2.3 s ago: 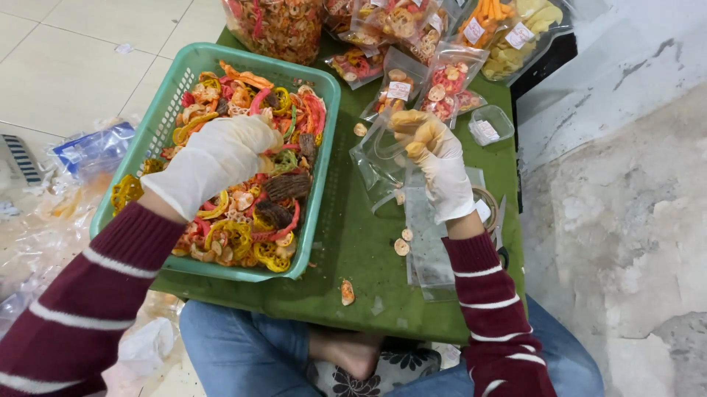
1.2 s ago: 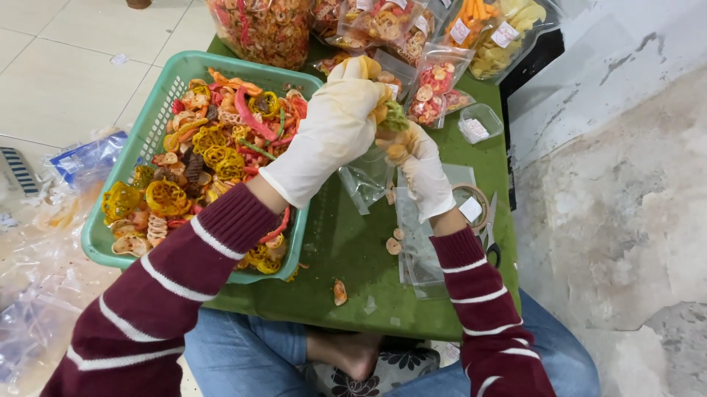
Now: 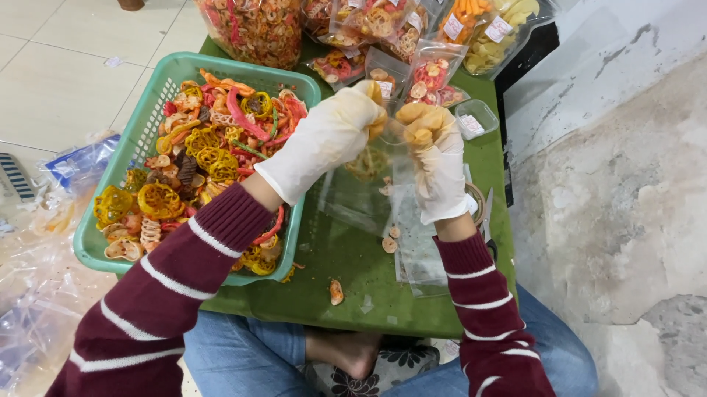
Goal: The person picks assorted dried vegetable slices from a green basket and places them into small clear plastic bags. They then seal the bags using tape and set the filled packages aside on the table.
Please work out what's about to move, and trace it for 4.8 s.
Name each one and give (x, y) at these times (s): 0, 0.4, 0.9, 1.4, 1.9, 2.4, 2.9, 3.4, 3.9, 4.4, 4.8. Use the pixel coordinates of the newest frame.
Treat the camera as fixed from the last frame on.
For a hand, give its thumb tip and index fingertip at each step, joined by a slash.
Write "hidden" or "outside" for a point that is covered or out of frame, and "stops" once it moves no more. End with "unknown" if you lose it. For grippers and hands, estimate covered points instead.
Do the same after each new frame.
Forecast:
clear plastic zip bag: (360, 182) (370, 172) (377, 163) (367, 144) (365, 145) (364, 146) (369, 154) (368, 154) (367, 160) (371, 167) (370, 166)
green lattice cracker: (368, 163) (369, 171) (366, 171) (362, 171) (360, 170) (359, 169) (362, 170) (362, 177) (363, 182) stops
yellow lattice cracker: (218, 163) (218, 163) (218, 163) (249, 142) (289, 114) (347, 75) (398, 92) (396, 71) (387, 93) (395, 102) (390, 118)
left hand: (379, 118)/(385, 107) (377, 115)/(376, 109) (380, 133)/(385, 102) (243, 149)/(242, 135) (224, 169)/(221, 153) (323, 77)/(341, 48) (374, 87)/(393, 67) (329, 101)/(347, 82) (330, 103)/(327, 99) (370, 114)/(377, 86) (376, 123)/(380, 93)
right hand: (416, 129)/(417, 122) (418, 123)/(422, 125) (402, 129)/(405, 134) (415, 119)/(418, 135) (411, 119)/(416, 132) (416, 120)/(416, 129) (417, 124)/(419, 131) (413, 128)/(419, 136) (400, 134)/(411, 118) (416, 147)/(405, 147) (400, 137)/(406, 144)

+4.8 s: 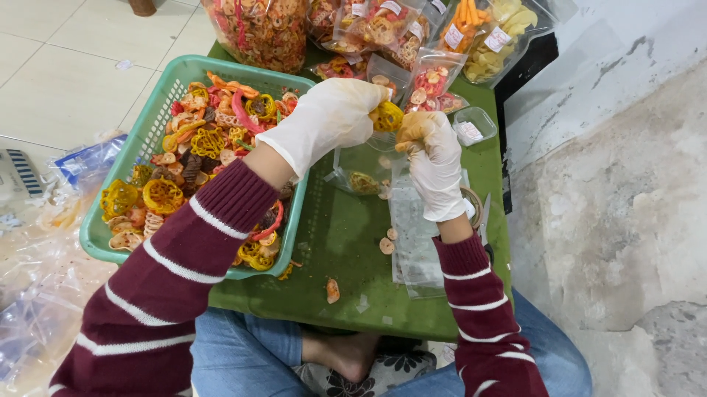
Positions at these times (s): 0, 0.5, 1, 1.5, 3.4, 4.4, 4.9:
clear plastic zip bag: (368, 163) (366, 164) (371, 163) (379, 156) (359, 145) (356, 145) (354, 146)
green lattice cracker: (363, 183) (362, 185) (353, 177) hidden (351, 171) stops
yellow lattice cracker: (387, 116) (376, 137) (365, 167) (373, 156) (353, 162) (349, 161) (347, 161)
left hand: (375, 123)/(379, 94) (372, 154)/(361, 124) (369, 122)/(379, 124) (379, 135)/(377, 126) (212, 118)/(215, 100) (242, 143)/(244, 139) (239, 163)/(241, 146)
right hand: (397, 135)/(403, 142) (389, 139)/(394, 143) (420, 132)/(419, 125) (428, 113)/(447, 96) (402, 130)/(402, 134) (394, 127)/(401, 132) (393, 128)/(400, 131)

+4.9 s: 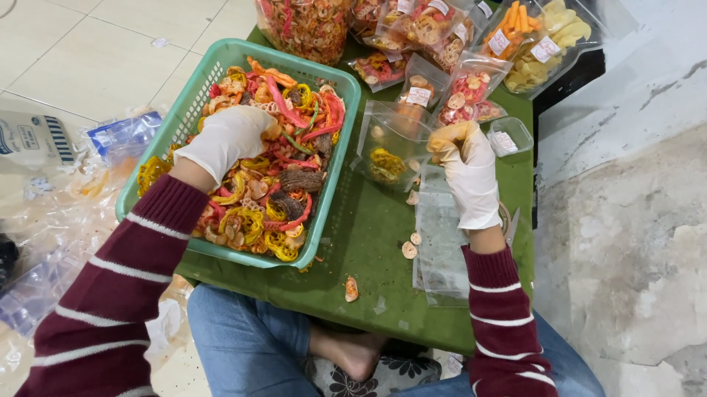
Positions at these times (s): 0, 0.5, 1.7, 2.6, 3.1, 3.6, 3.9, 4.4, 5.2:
clear plastic zip bag: (392, 147) (392, 146) (391, 145) (395, 156) (396, 160) stops
yellow lattice cracker: (387, 162) (387, 163) (385, 164) (389, 166) (388, 170) (391, 172) (395, 174) (386, 182) (388, 176)
yellow ring cracker: hidden hidden (325, 86) (419, 114) (419, 123) (424, 131) (425, 138) (417, 145) (396, 166)
left hand: (271, 152)/(274, 135) (269, 172)/(275, 151) (307, 96)/(344, 80) (414, 118)/(430, 92) (418, 129)/(421, 114) (426, 140)/(428, 118) (428, 139)/(433, 122) (425, 128)/(434, 124) (397, 114)/(403, 124)
right hand: (435, 132)/(442, 136) (432, 133)/(441, 136) (438, 137)/(434, 144) (438, 141)/(437, 147) (426, 145)/(438, 128) (419, 151)/(430, 138) (429, 148)/(436, 141) (430, 148)/(433, 151) (440, 145)/(442, 149)

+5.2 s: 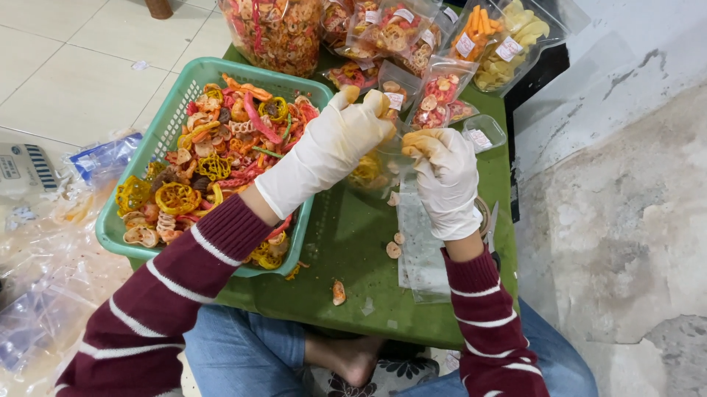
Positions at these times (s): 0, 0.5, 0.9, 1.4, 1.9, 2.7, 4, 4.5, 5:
clear plastic zip bag: (373, 163) (374, 158) (377, 145) (373, 138) (367, 164) (359, 169) stops
yellow lattice cracker: (362, 176) (367, 177) (370, 148) (362, 164) (355, 179) (348, 194) stops
yellow ring cracker: (367, 167) (372, 169) (372, 142) (364, 158) (357, 174) (350, 189) stops
left hand: (367, 117)/(374, 126) (362, 103)/(381, 97) (350, 88)/(357, 89) (344, 69)/(323, 107) (346, 106)/(339, 107) (308, 142)/(314, 121) (228, 166)/(245, 151) (233, 167)/(243, 158) (256, 105)/(257, 104)
right hand: (407, 143)/(410, 147) (411, 152)/(418, 115) (411, 141)/(412, 121) (404, 142)/(410, 119) (395, 137)/(401, 135) (396, 137)/(399, 138) stops

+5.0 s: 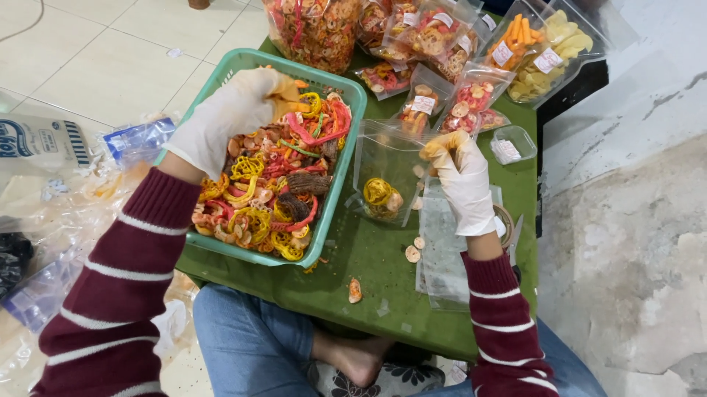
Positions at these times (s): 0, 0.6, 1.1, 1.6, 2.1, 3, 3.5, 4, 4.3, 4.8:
clear plastic zip bag: (388, 173) (389, 182) (390, 180) (389, 182) (389, 182) (396, 173) (405, 158) stops
yellow lattice cracker: (376, 196) (378, 196) (378, 196) (377, 197) (377, 199) (384, 190) (390, 175) stops
yellow ring cracker: (377, 191) (381, 191) (380, 192) (378, 192) (379, 195) (385, 187) (392, 172) stops
handful of orange snack pieces: (289, 99) (409, 128) (399, 188) (400, 196) (400, 198) (401, 194) (408, 177) stops
left hand: (295, 101)/(295, 101) (377, 123)/(399, 119) (428, 121)/(447, 113) (418, 122)/(434, 115) (413, 127)/(435, 123) (379, 135)/(396, 127) (355, 115)/(372, 92) (268, 155)/(272, 141) (268, 157)/(273, 141) (272, 123)/(267, 115)
right hand: (438, 145)/(433, 150) (435, 145)/(432, 153) (429, 144)/(428, 150) (426, 146)/(429, 148) (422, 148)/(428, 149) (423, 149)/(428, 152) (450, 144)/(447, 147) (441, 138)/(445, 147) stops

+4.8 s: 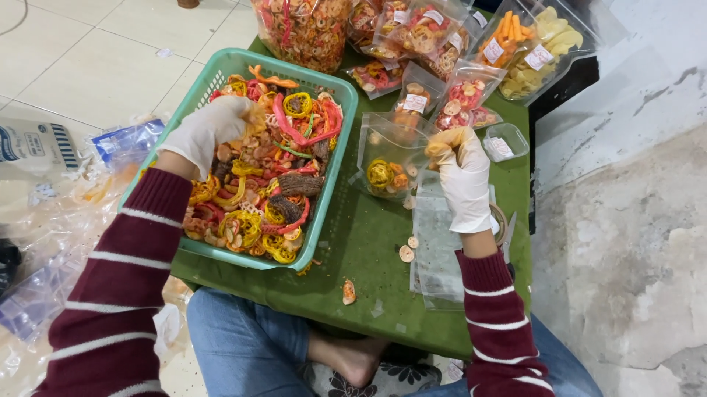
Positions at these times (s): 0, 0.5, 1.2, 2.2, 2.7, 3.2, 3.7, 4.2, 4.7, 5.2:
clear plastic zip bag: (391, 157) (392, 158) (390, 166) (389, 172) (386, 178) (386, 178) stops
yellow lattice cracker: (379, 175) (378, 174) (378, 178) (376, 185) (375, 188) (373, 190) (373, 188) stops
handful of orange snack pieces: (398, 176) (397, 176) (396, 181) (394, 189) (392, 193) (392, 195) (392, 192) stops
handful of reddish snack slices: (253, 118) (396, 104) (399, 122) (407, 134) (399, 153) (388, 166) (383, 179) stops
left hand: (261, 124)/(257, 115) (391, 92)/(407, 80) (394, 117)/(420, 118) (416, 134)/(423, 134) (402, 151)/(403, 148) (400, 157)/(408, 155) (410, 144)/(418, 149) (422, 138)/(419, 136) (426, 134)/(418, 125) (416, 130)/(421, 123)
right hand: (430, 137)/(436, 144) (437, 142)/(433, 148) (428, 145)/(428, 148) (416, 155)/(414, 159) (414, 161)/(412, 163) (419, 161)/(413, 167) (424, 161)/(421, 167) (425, 161)/(419, 161) (421, 163)/(419, 167) (419, 157)/(421, 157)

